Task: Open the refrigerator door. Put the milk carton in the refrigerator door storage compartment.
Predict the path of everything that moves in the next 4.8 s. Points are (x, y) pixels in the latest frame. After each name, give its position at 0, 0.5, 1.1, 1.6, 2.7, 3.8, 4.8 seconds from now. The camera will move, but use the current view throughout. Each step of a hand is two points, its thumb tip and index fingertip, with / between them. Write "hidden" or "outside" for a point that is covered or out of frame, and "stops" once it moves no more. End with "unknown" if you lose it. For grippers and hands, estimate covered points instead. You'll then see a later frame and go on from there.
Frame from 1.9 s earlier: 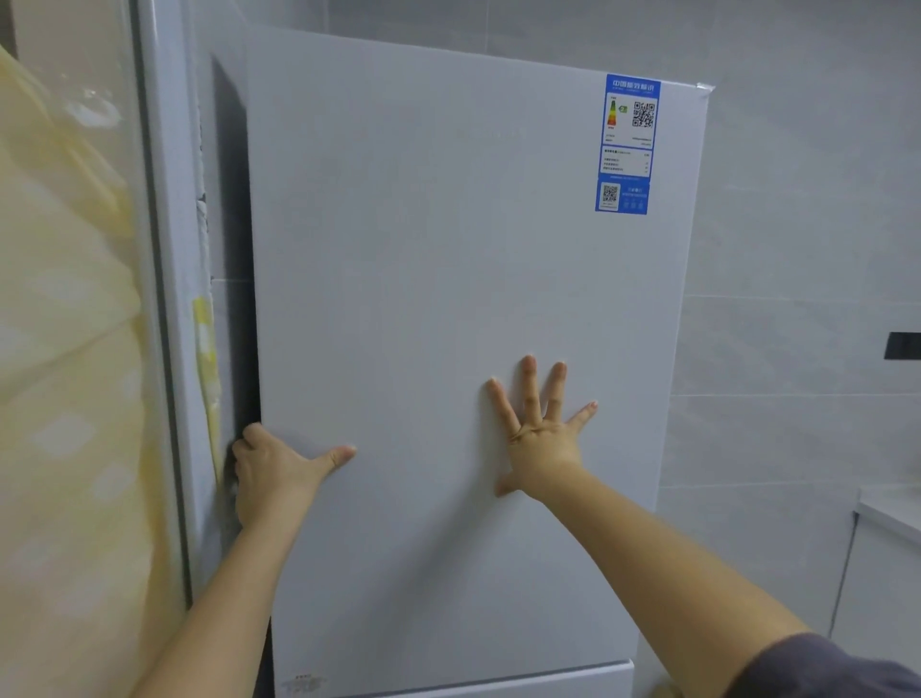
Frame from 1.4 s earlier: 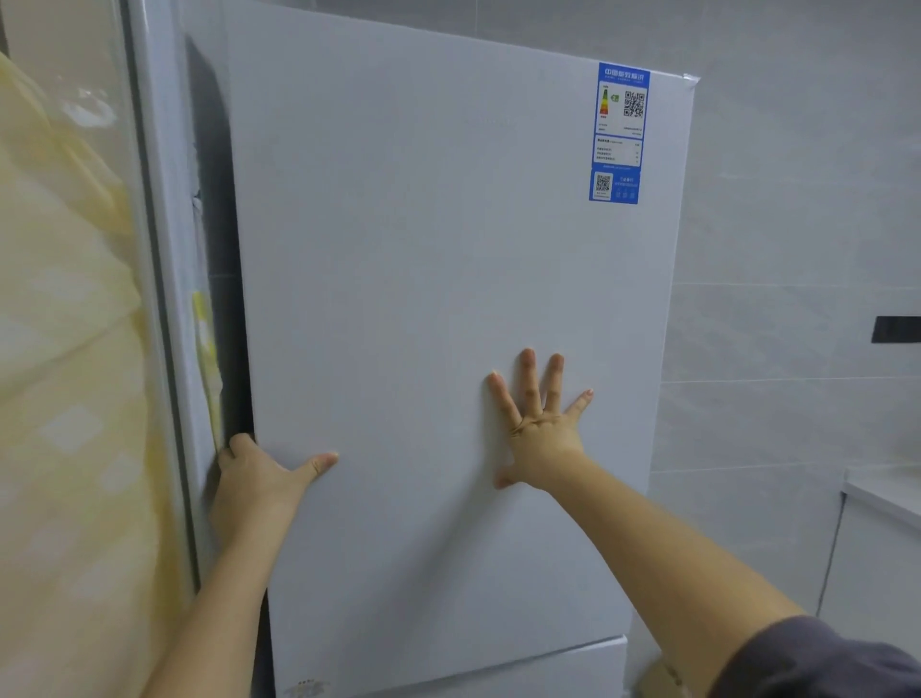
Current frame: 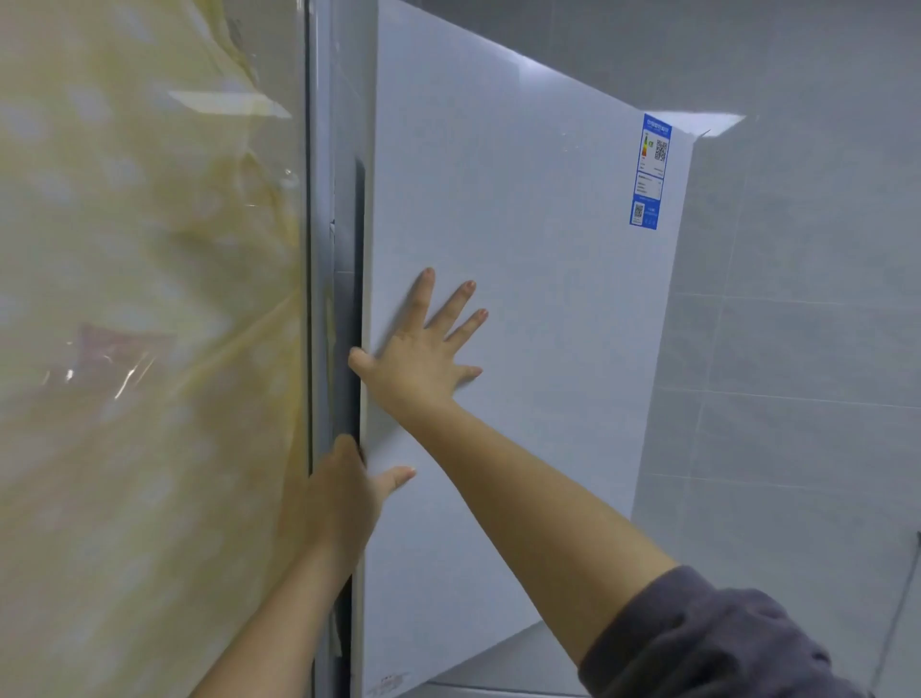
white refrigerator door: (511, 353) (528, 370) (569, 402) (672, 436) (808, 439) (844, 410) (819, 397)
left hand: (409, 461)/(357, 470) (359, 470)/(369, 490) (444, 533)/(457, 508) (560, 613)/(554, 581) (817, 652)/(773, 617) outside/(908, 622) (734, 514)/(705, 515)
right hand: (351, 353)/(434, 275) (395, 371)/(478, 277) (493, 402)/(574, 289) (613, 392)/(840, 259) outside outside (895, 580)/outside

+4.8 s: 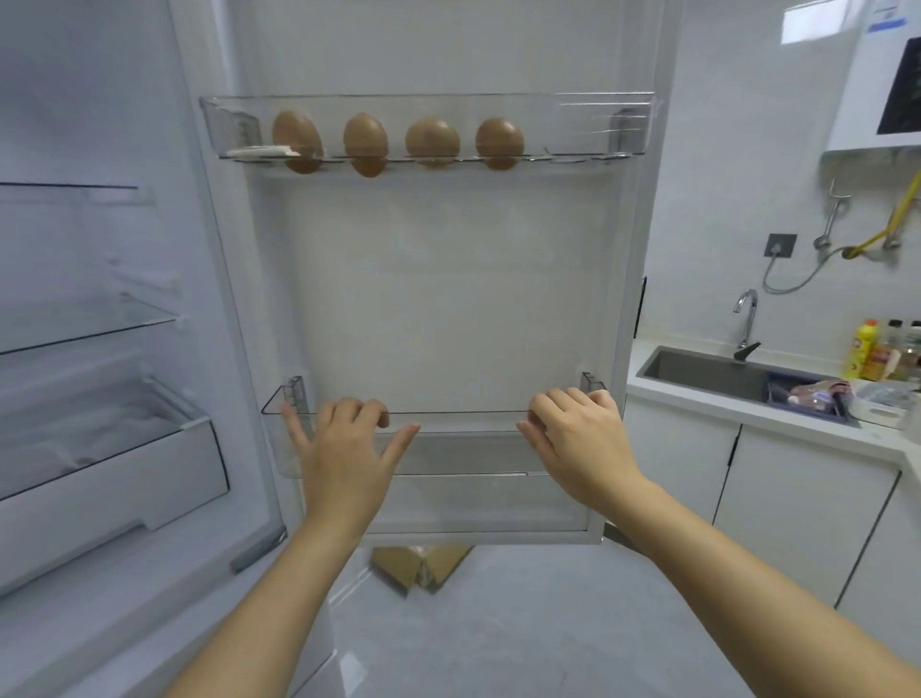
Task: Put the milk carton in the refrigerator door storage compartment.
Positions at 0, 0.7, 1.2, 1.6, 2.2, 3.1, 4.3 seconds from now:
left hand: (412, 422)/(384, 434) (427, 427)/(393, 397) (656, 479)/(601, 411) outside unknown
right hand: (528, 412)/(546, 425) (534, 436)/(534, 400) (733, 498)/(741, 435) outside unknown

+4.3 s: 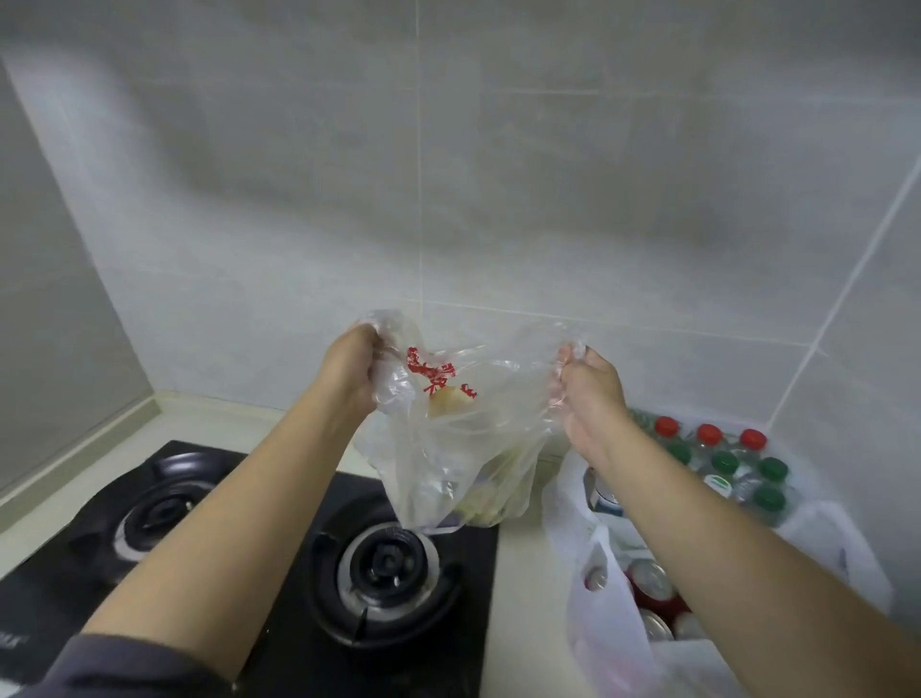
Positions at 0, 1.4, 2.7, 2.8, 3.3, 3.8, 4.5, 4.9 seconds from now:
clear plastic bag with red print: (463, 432) outside outside outside outside stops
left hand: (391, 351)/(400, 336) (474, 611)/(488, 614) outside/(469, 657) outside/(471, 652) outside outside outside outside
right hand: (566, 370)/(559, 359) (718, 646)/(702, 655) outside/(624, 672) outside/(623, 672) outside/(556, 679) outside/(521, 626) stops

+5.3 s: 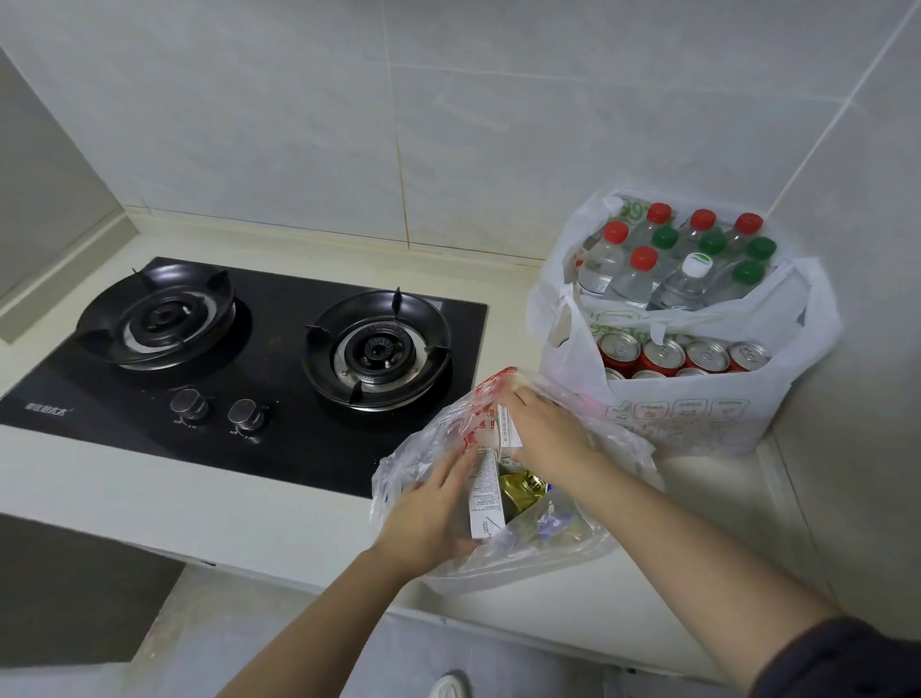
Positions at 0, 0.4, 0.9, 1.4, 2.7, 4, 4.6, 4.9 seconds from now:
white and green milk carton with straw: (484, 498) (482, 498) (478, 455) (478, 455) outside hidden hidden hidden
white and green milk carton: (511, 432) (510, 435) (510, 444) (512, 446) (272, 492) hidden hidden hidden
left hand: (496, 541)/(477, 441) (487, 525)/(475, 433) (496, 464)/(480, 425) (498, 476)/(476, 428) outside/(52, 674) unknown
right hand: (512, 449)/(499, 388) (515, 456)/(494, 395) (516, 457)/(488, 409) (516, 461)/(492, 407) (267, 439)/(210, 473) unknown

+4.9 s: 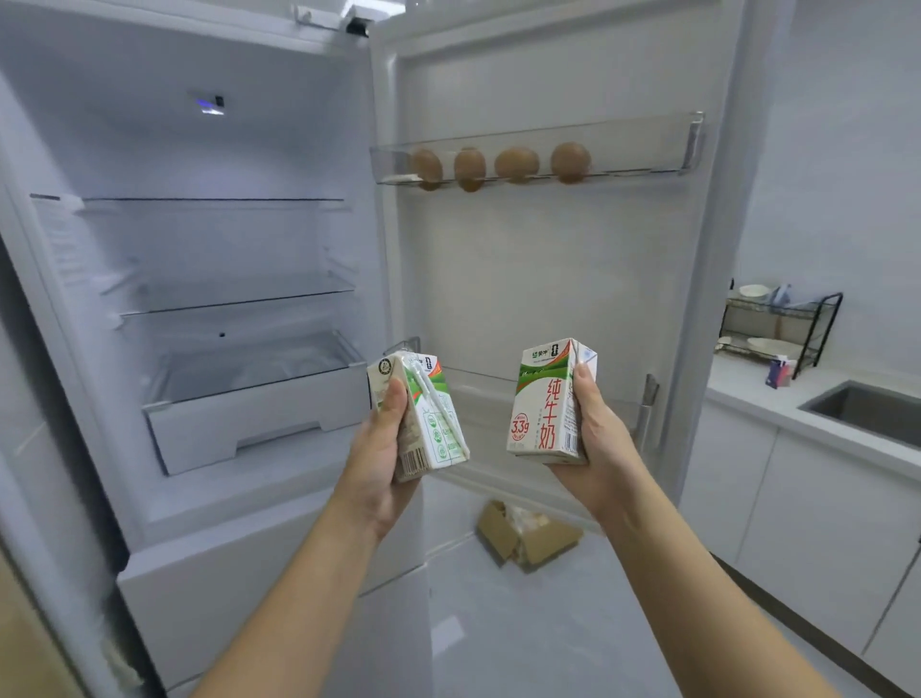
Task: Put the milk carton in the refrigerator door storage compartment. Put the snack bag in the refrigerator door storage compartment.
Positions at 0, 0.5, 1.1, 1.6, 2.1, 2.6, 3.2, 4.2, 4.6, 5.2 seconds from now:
white and green milk carton with straw: (420, 414) (414, 310) (424, 346) (417, 362) (406, 364) (409, 365) (409, 365) hidden hidden hidden
white and green milk carton: (551, 402) (493, 308) (462, 350) (453, 372) (438, 373) (438, 374) (438, 374) hidden hidden hidden
left hand: (400, 382)/(433, 375) (429, 294)/(420, 270) (431, 348)/(437, 318) (425, 359)/(436, 344) (411, 350)/(431, 337) (428, 336)/(429, 290) (571, 420)/(572, 365) unknown
right hand: (573, 365)/(536, 367) (475, 293)/(495, 272) (453, 353)/(471, 323) (445, 371)/(459, 347) (433, 371)/(448, 347) (454, 337)/(481, 315) (604, 432)/(650, 386) unknown

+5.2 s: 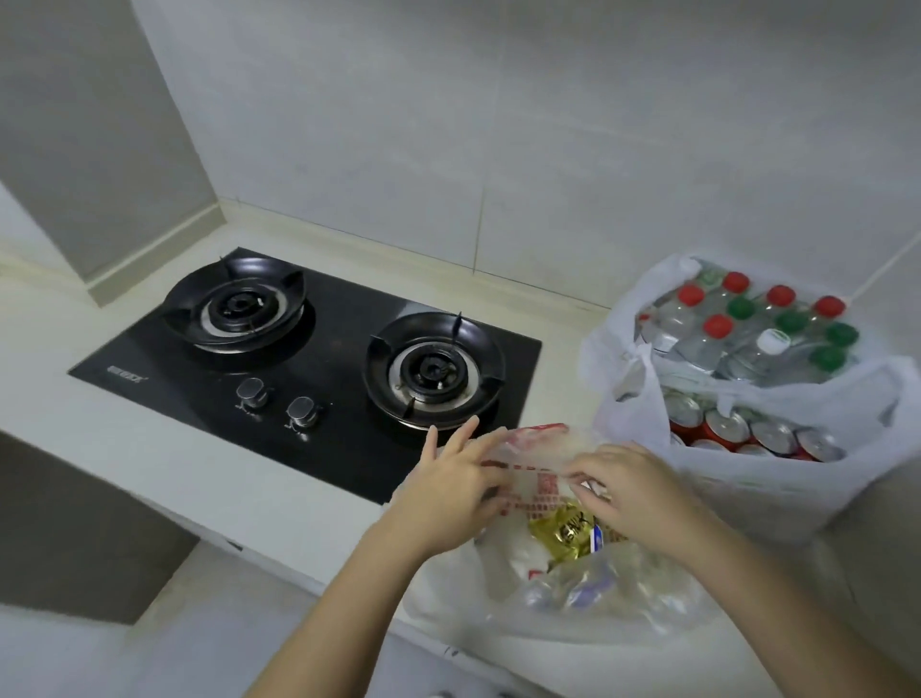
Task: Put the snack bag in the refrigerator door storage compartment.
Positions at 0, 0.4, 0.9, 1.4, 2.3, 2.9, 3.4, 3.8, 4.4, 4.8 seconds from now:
clear plastic bag with red print: (554, 540) (571, 513) (577, 548) (577, 548) (577, 548) (577, 548) (577, 548) (577, 548) hidden hidden
gold foil snack bag: (566, 533) (566, 533) (566, 533) (570, 533) (510, 524) (517, 505) (425, 563) outside hidden hidden
cream coconut snack bag: (593, 499) (593, 499) (578, 473) (576, 472) (555, 464) (563, 454) (508, 435) outside hidden hidden
left hand: (505, 490)/(518, 470) (517, 448)/(522, 394) (529, 490)/(533, 478) (531, 516)/(524, 530) (506, 528)/(484, 516) (478, 484)/(500, 482) (354, 545)/(381, 528) outside unknown
right hand: (572, 485)/(557, 477) (591, 455)/(557, 405) (590, 443)/(558, 427) (578, 446)/(552, 421) (557, 452)/(542, 442) (555, 421)/(561, 445) (506, 376)/(488, 388) (200, 593)/(172, 614) unknown

